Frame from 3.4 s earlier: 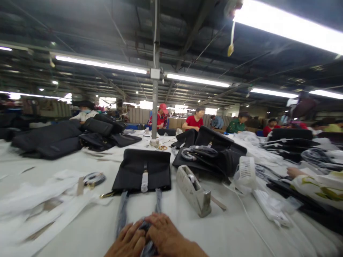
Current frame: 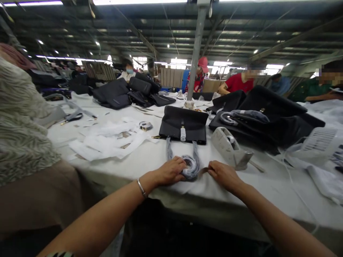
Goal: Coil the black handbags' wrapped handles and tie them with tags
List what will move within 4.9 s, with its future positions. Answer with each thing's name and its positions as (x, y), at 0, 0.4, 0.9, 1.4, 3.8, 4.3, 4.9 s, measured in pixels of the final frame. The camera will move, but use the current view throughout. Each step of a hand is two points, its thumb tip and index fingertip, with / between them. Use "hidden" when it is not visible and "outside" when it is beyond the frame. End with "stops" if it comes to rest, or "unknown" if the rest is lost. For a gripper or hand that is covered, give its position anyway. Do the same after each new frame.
plastic-wrapped handbag strap: (188, 167) (181, 149) (187, 160) (190, 166) hidden hidden (191, 162)
brown and white paper tag strip: (204, 171) (196, 164) (191, 170) (198, 186) hidden hidden (186, 186)
left hand: (185, 178)/(188, 172) (179, 160)/(179, 159) (185, 170)/(186, 164) (188, 175)/(191, 169) unknown
right hand: (211, 170)/(210, 171) (206, 171)/(205, 174) (190, 169)/(190, 172) (196, 162)/(191, 160) unknown

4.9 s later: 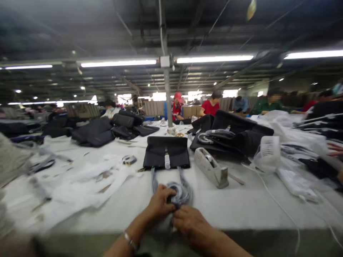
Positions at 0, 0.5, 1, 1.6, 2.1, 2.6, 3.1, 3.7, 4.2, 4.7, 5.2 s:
brown and white paper tag strip: (174, 224) (173, 228) (178, 218) (173, 217) (172, 201) (171, 196) (172, 198) (172, 199) (173, 202) (172, 202) (171, 197)
left hand: (172, 209)/(177, 197) (174, 212)/(175, 186) (175, 212)/(174, 186) (175, 211)/(176, 197) (174, 209)/(176, 197) (166, 203)/(175, 197) (171, 202)/(174, 190) (171, 189)/(172, 192) (170, 191)/(172, 193) (172, 211)/(172, 200) (173, 210)/(173, 200)
right hand: (174, 227)/(174, 229) (184, 224)/(169, 228) (175, 190)/(171, 193) (179, 209)/(176, 201) (173, 216)/(170, 221) (172, 195)/(172, 201) (173, 194)/(174, 194) (173, 196)/(173, 200) (173, 196)/(171, 201) (171, 197)/(171, 204) (174, 200)/(172, 200)

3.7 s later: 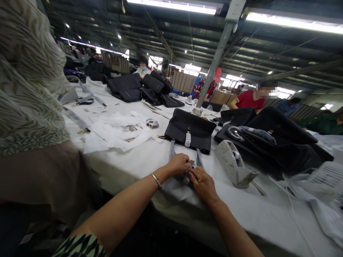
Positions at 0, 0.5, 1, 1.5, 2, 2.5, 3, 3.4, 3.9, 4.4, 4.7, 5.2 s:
left hand: (189, 165)/(189, 168) (188, 167)/(189, 169) (186, 183)/(188, 175) (187, 183)/(189, 175) (187, 182)/(189, 176) (188, 182)/(189, 177) (188, 181)/(187, 180) (186, 180)/(186, 173) (184, 179)/(188, 178) (181, 182)/(184, 180) (186, 183)/(185, 178) (183, 181)/(187, 176)
right hand: (190, 172)/(188, 175) (189, 171)/(185, 175) (188, 172)/(186, 177) (190, 175)/(187, 174) (195, 172)/(192, 170) (195, 167)/(192, 170) (193, 175)/(188, 176) (191, 180)/(186, 179) (190, 181)/(187, 181) (191, 181)/(188, 181) (191, 182)/(188, 179) (259, 159)/(255, 160)

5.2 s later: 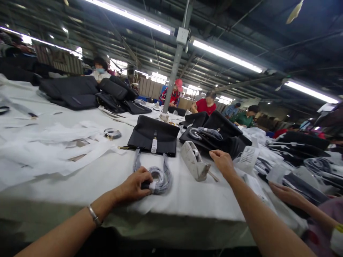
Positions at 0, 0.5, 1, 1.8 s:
right hand: (209, 153)/(207, 154) (202, 159)/(203, 163) (214, 161)/(214, 165) (205, 176)/(210, 182)

